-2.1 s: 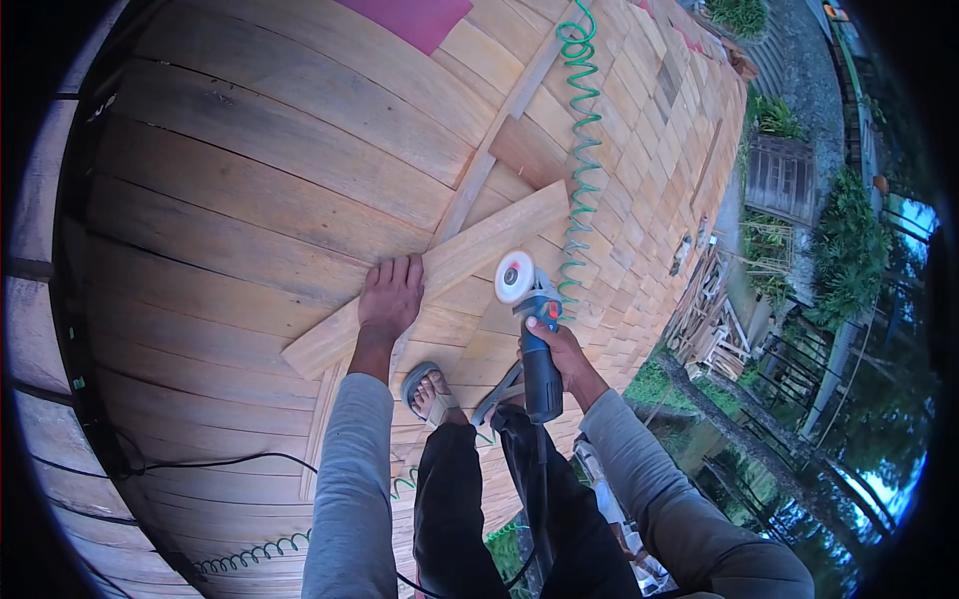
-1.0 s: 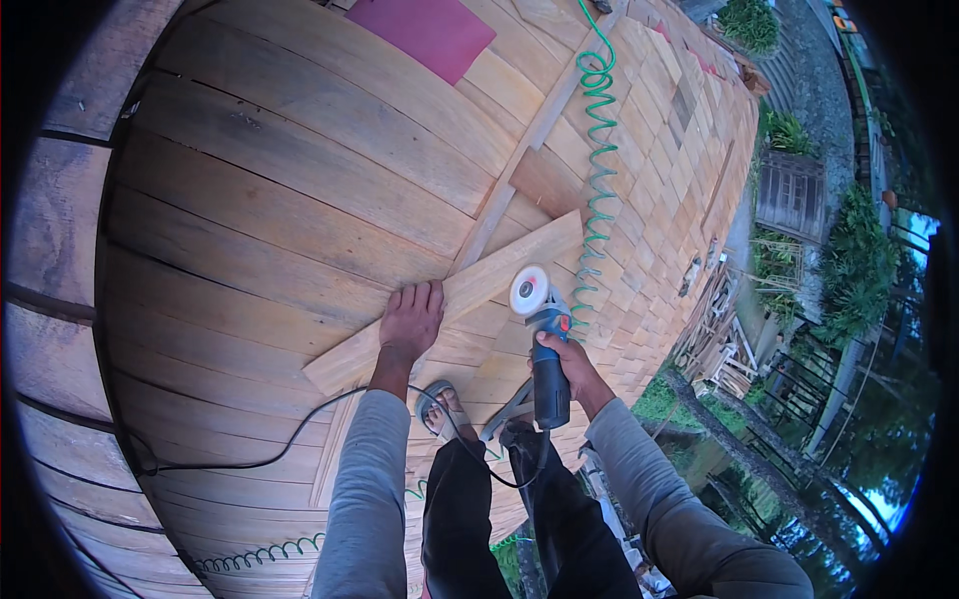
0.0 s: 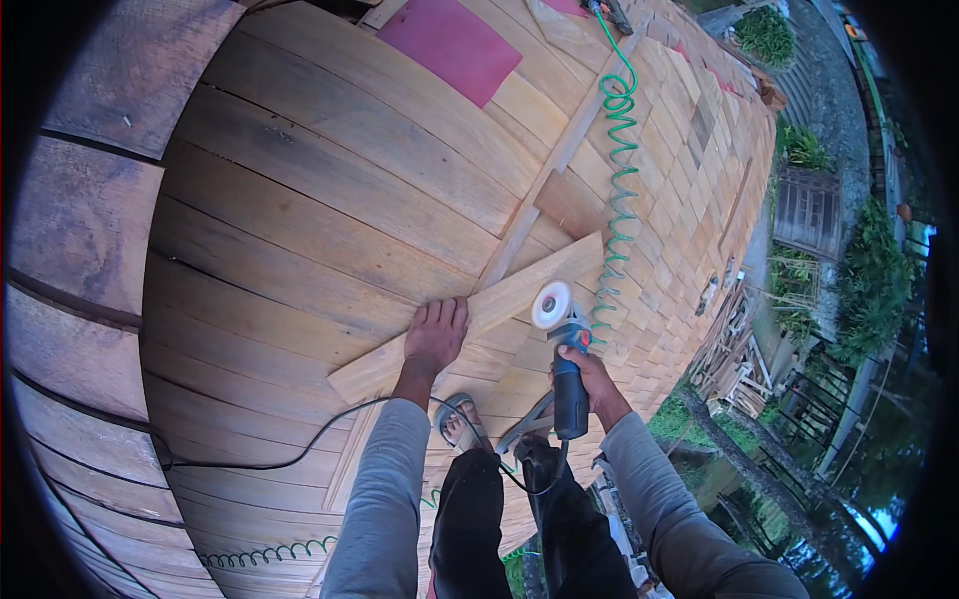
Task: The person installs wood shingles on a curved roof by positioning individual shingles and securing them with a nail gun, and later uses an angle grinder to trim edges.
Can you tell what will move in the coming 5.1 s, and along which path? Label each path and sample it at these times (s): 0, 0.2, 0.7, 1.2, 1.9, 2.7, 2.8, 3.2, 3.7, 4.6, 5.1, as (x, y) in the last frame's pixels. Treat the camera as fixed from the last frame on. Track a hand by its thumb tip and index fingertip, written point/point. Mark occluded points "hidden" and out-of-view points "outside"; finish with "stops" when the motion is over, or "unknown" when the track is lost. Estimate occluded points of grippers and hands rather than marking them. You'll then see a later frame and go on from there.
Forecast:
blue angle grinder: (568, 359) (565, 362) (573, 350) (577, 345) (579, 342) (585, 331) (585, 329) (588, 328) (605, 341) (568, 356) (574, 354)
long wood shingle with angled end: (470, 314) (471, 314) (471, 314) (472, 314) (472, 313) (470, 313) (470, 313) (471, 312) (467, 312) (441, 327) (443, 329)
left hand: (465, 324)/(458, 297) (465, 324)/(459, 297) (466, 321)/(460, 297) (466, 323)/(459, 297) (466, 321)/(460, 297) (465, 323)/(457, 298) (465, 325)/(457, 298) (466, 323)/(458, 298) (460, 319)/(454, 294) (429, 333)/(424, 305) (435, 338)/(429, 310)
right hand: (563, 344)/(557, 357) (560, 348)/(555, 362) (570, 333)/(563, 349) (573, 329)/(567, 342) (574, 325)/(567, 340) (581, 313)/(573, 327) (581, 313)/(574, 327) (583, 311)/(576, 324) (604, 326)/(595, 337) (562, 339)/(557, 348) (567, 339)/(563, 346)

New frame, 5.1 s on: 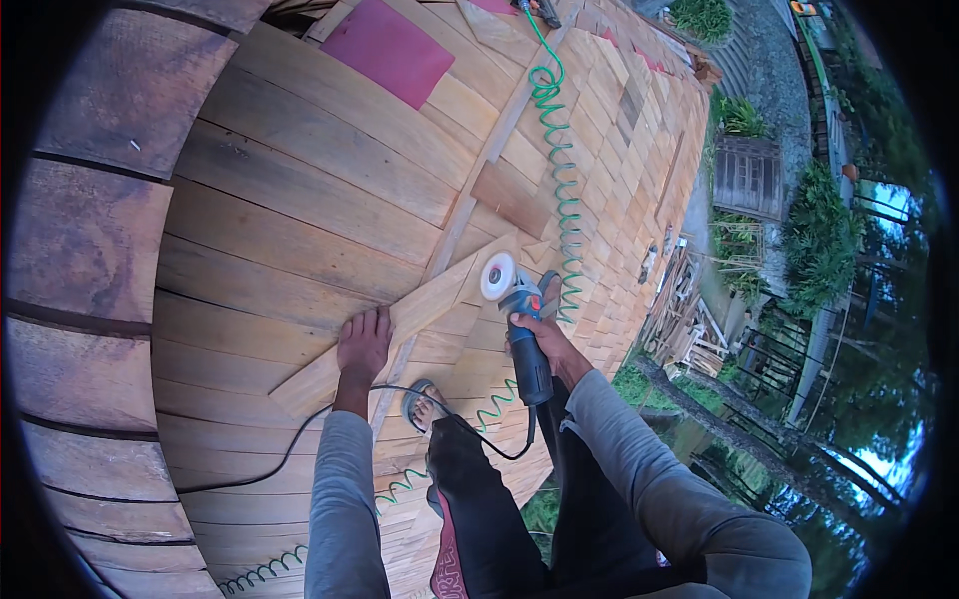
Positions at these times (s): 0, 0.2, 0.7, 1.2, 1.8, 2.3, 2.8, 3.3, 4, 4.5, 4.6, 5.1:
blue angle grinder: (521, 328) (516, 325) (517, 323) (515, 322) (516, 316) (516, 326) (500, 367) (501, 364) (499, 358) (506, 340) (516, 336) (599, 302)
right hand: (513, 315)/(510, 323) (508, 312)/(506, 323) (509, 308)/(504, 323) (507, 308)/(503, 324) (508, 302)/(505, 319) (509, 314)/(505, 330) (493, 356)/(490, 367) (493, 352)/(489, 365) (490, 348)/(488, 359) (502, 325)/(496, 344) (521, 312)/(505, 336) (619, 292)/(584, 303)

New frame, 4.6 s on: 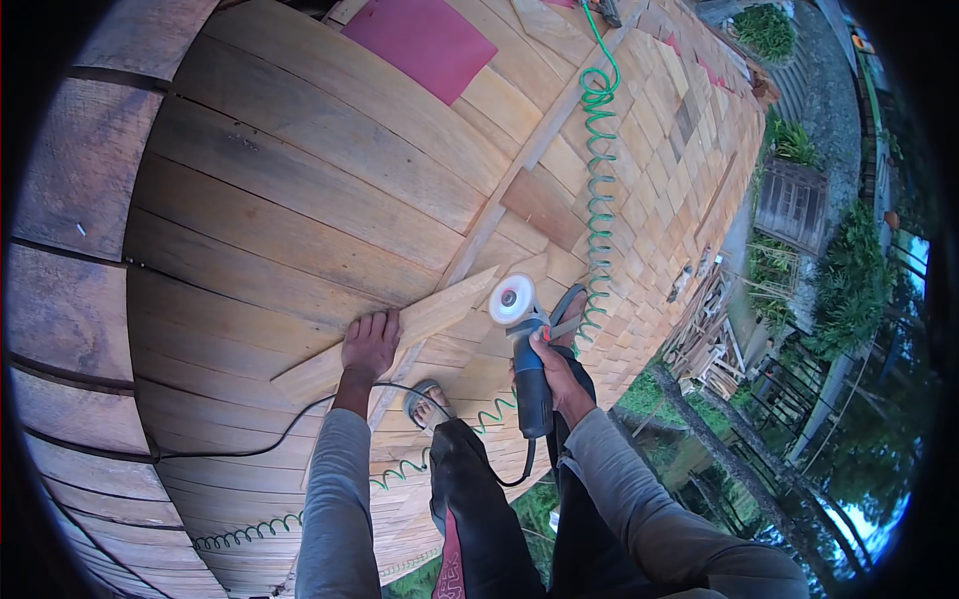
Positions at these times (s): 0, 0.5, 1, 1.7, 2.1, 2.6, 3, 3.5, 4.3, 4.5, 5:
blue angle grinder: (527, 355) (619, 338) (621, 347) (623, 338) (620, 340) (616, 340) (612, 340) (611, 339) (610, 344) (609, 345) (598, 352)
long wood shingle with angled end: (406, 325) (407, 331) (456, 74) (395, 76) (427, 67) (429, 39) (433, 50) (448, 59) (462, 55) stops
left hand: (396, 335)/(390, 308) (394, 331)/(388, 319) (397, 82)/(388, 92) (340, 72)/(336, 77) (398, 85)/(364, 65) (440, 94)/(467, 68) (443, 99)/(467, 78) (442, 110)/(469, 84) (511, 279)/(508, 268) (503, 348)/(493, 341) (426, 402)/(410, 399)
right hand: (537, 332)/(517, 353) (641, 330)/(603, 335) (633, 344)/(606, 339) (635, 336)/(607, 333) (631, 336)/(602, 334) (628, 337)/(600, 337) (624, 336)/(597, 335) (620, 338)/(594, 337) (622, 341)/(596, 341) (619, 346)/(595, 342) (605, 355)/(584, 349)

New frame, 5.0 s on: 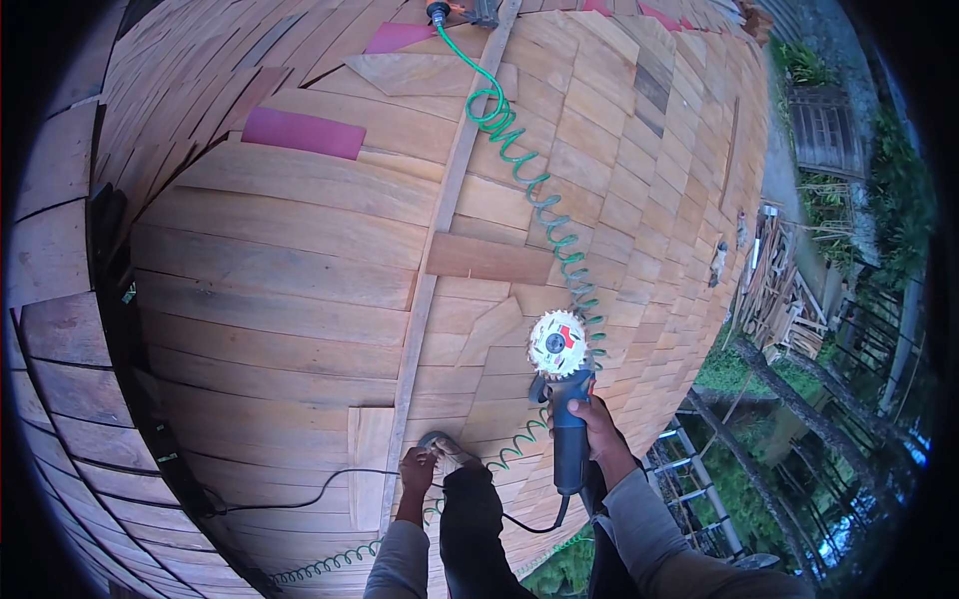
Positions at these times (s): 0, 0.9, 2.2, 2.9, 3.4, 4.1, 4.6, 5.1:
blue angle grinder: (568, 398) (581, 372) (585, 371) (582, 372) (578, 373) (584, 375) (567, 394) (530, 420)
short pointed wood shingle: (424, 75) (434, 75) (361, 145) (360, 146) (365, 54) (377, 87) hidden hidden
left hand: (438, 449)/(426, 446) (423, 105)/(425, 60) (363, 119)/(367, 120) (369, 113)/(371, 109) (345, 59)/(351, 49) (383, 128)/(386, 97) (362, 445)/(339, 446) (403, 454)/(371, 448)
right hand: (571, 403)/(558, 395) (586, 380)/(566, 376) (594, 372)/(572, 373) (594, 374)/(569, 373) (585, 377)/(567, 375) (592, 377)/(570, 379) (575, 392)/(550, 393) (529, 425)/(523, 420)

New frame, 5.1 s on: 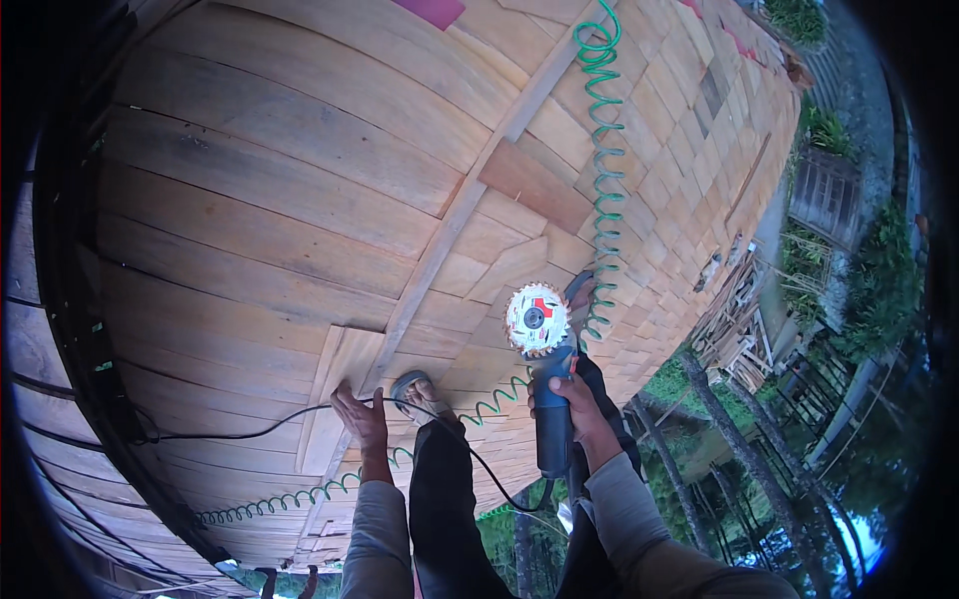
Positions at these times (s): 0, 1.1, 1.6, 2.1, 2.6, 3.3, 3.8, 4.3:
blue angle grinder: (548, 374) (560, 362) (592, 338) (576, 350) (562, 355) (564, 349) (568, 340) (565, 341)
long rectangular wood shingle: (339, 397) (277, 358) (683, 125) outside outside outside outside outside
left hand: (376, 391)/(342, 379) (233, 365)/(209, 347) (817, 148)/(783, 127) (490, 14)/outside (494, 23)/outside outside outside outside
right hand: (552, 380)/(536, 373) (557, 370)/(551, 364) (596, 336)/(572, 338) (584, 351)/(559, 347) (568, 357)/(546, 351) (571, 351)/(549, 346) (576, 344)/(554, 339) (572, 344)/(551, 339)

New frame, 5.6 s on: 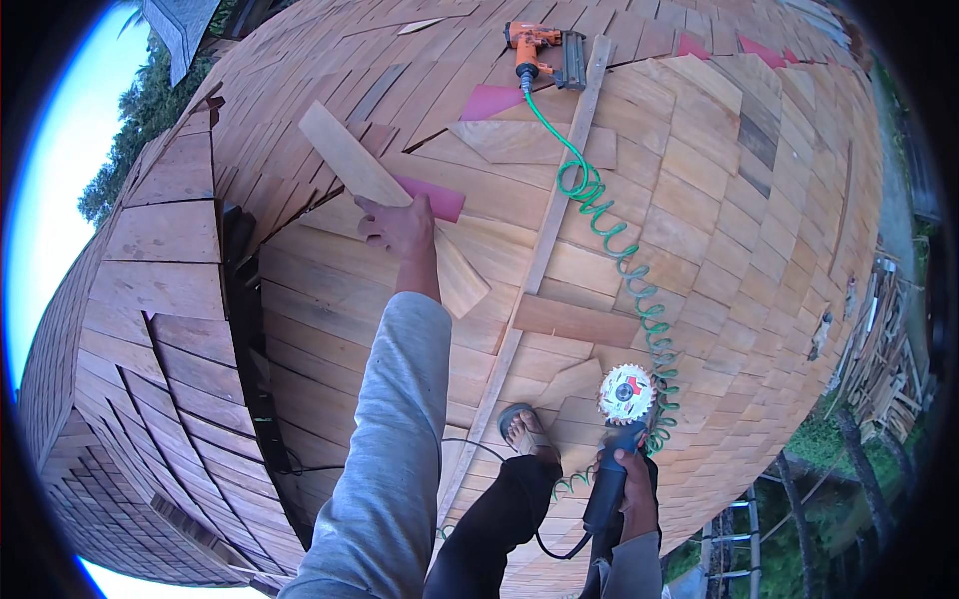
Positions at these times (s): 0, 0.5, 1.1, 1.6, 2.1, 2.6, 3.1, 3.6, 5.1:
blue angle grinder: (617, 446) (596, 459) (562, 476) (555, 469) (539, 466) (543, 461) (540, 460) (546, 452) (555, 442)
long rectangular wood shingle: (396, 207) (504, 318) (518, 384) (525, 379) stops
left hand: (416, 204)/(350, 208) (455, 413)/(432, 367) (485, 407)/(476, 376) (477, 395)/(467, 386) (480, 397)/(470, 388) (479, 398)/(469, 390) (480, 398)/(470, 390) stops
right hand: (616, 452)/(609, 442) (588, 472)/(591, 456) (583, 478)/(563, 470) (578, 462)/(555, 461) (527, 457)/(536, 456) (530, 456)/(539, 453) (528, 454)/(535, 454) (534, 447)/(541, 446) (543, 436)/(551, 436)

